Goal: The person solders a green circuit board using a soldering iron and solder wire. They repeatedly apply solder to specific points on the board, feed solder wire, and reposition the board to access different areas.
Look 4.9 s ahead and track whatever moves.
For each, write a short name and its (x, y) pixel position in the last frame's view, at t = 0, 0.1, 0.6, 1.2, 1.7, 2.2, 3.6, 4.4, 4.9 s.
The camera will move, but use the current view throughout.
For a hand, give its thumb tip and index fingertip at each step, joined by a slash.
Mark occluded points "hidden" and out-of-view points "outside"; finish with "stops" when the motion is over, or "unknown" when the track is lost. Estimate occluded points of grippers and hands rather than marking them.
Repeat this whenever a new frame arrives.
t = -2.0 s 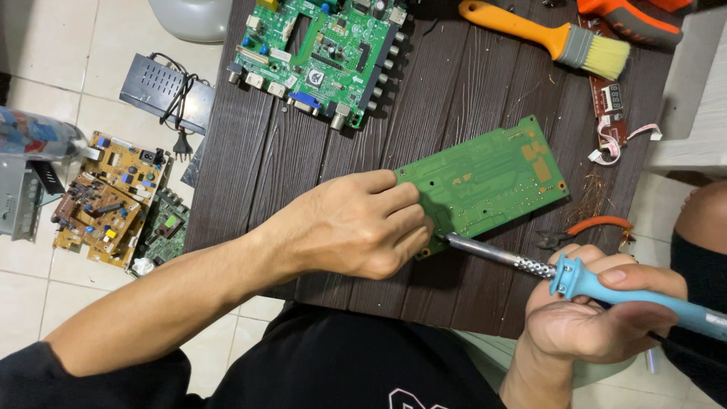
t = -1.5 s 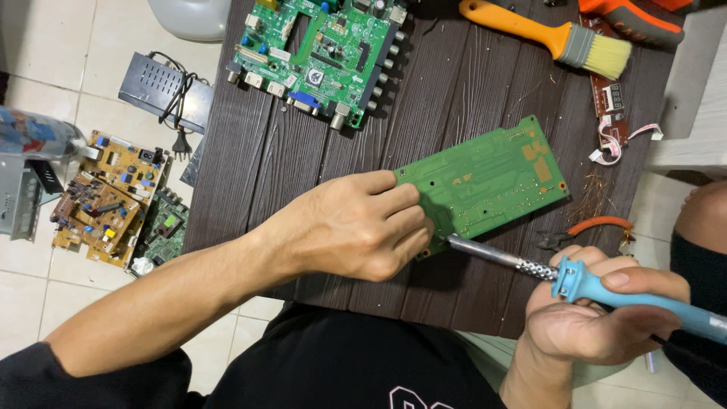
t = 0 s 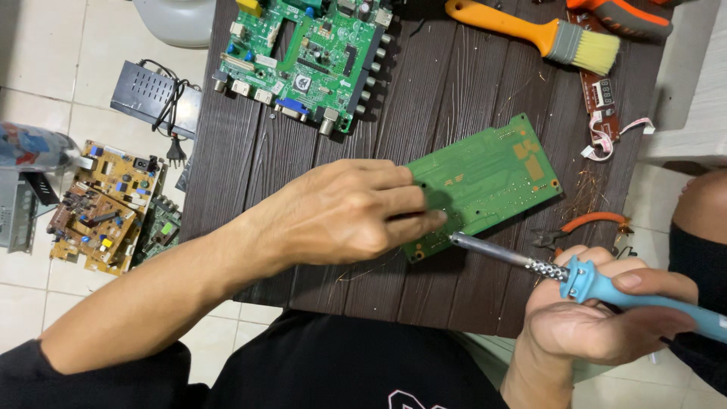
left hand: (425, 215)/(438, 211) (422, 208)/(428, 210) (432, 204)/(413, 230) (432, 209)/(412, 233) (432, 209)/(414, 234) (432, 210)/(414, 235) stops
right hand: (682, 321)/(630, 283) (677, 319)/(628, 282) (672, 319)/(623, 282) (664, 313)/(617, 279) (667, 314)/(618, 279) (665, 315)/(615, 280) (657, 308)/(614, 281) (666, 316)/(618, 281) (670, 315)/(620, 280)

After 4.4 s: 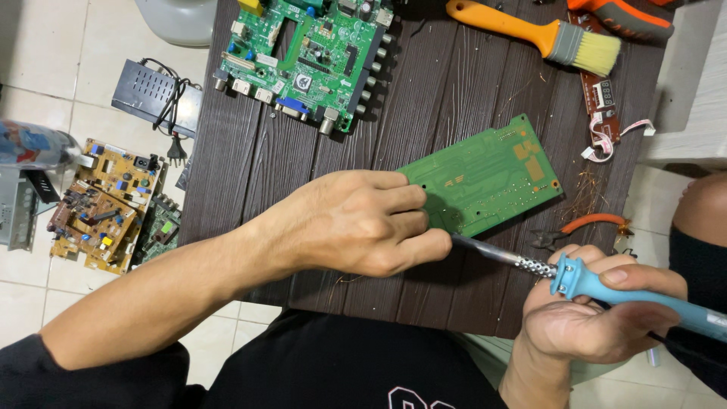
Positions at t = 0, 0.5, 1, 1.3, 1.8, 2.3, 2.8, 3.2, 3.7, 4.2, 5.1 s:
blue-handled soldering iron: (574, 278) (576, 280) (581, 281) (579, 281) (573, 278) (573, 279) (577, 282) (667, 293) (680, 290) (666, 296) (637, 287)
thin copper wire: (348, 279) (348, 279) (348, 279) (348, 279) (348, 279) (348, 279) (348, 279) (348, 279) (348, 279) (348, 279) (410, 249)
left hand: (437, 218)/(413, 240) (438, 215)/(415, 241) (438, 214)/(413, 240) (432, 209)/(410, 236) (433, 211)/(415, 238) (436, 213)/(418, 237) (434, 211)/(413, 236) (406, 175)/(393, 204) (334, 171)/(323, 191) (324, 251)/(333, 246) (406, 223)/(403, 215)
right hand: (666, 318)/(617, 282) (669, 317)/(619, 282) (678, 323)/(626, 284) (672, 321)/(623, 285) (664, 316)/(614, 283) (666, 318)/(614, 284) (675, 324)/(621, 284) (716, 370)/(693, 300) (717, 358)/(703, 296) (726, 372)/(692, 305) outside/(670, 298)

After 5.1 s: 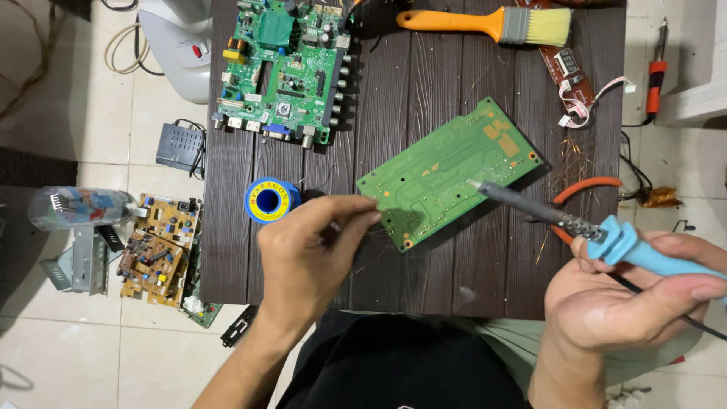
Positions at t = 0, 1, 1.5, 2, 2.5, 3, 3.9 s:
blue-handled soldering iron: (617, 242) (547, 243) (543, 242) (543, 243) (542, 244) (542, 245) (551, 249)
left hand: (377, 213)/(371, 206) (387, 220)/(380, 220) (389, 221)/(381, 223) (389, 219)/(381, 224) (391, 219)/(380, 225) (390, 219)/(379, 224) (387, 223)/(371, 228)
right hand: (716, 288)/(659, 249) (628, 252)/(586, 242) (624, 250)/(583, 240) (626, 252)/(584, 242) (622, 254)/(584, 244) (624, 253)/(583, 243) (641, 275)/(591, 256)

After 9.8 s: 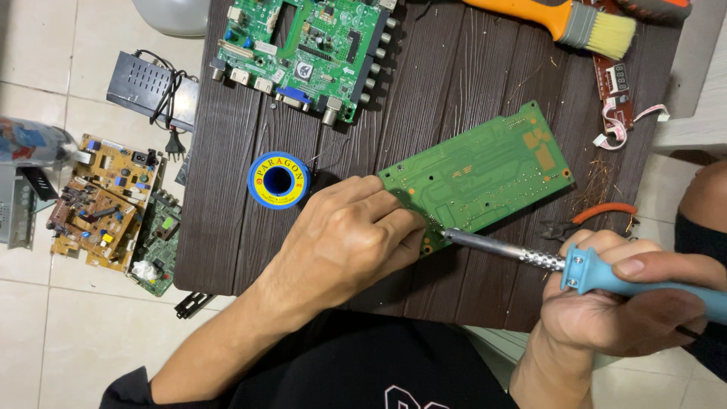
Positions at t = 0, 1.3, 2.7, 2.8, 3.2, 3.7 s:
right hand: (688, 306)/(631, 272) (688, 310)/(625, 276) (686, 315)/(623, 275) (684, 309)/(627, 277) (687, 323)/(625, 274) (684, 309)/(626, 272)

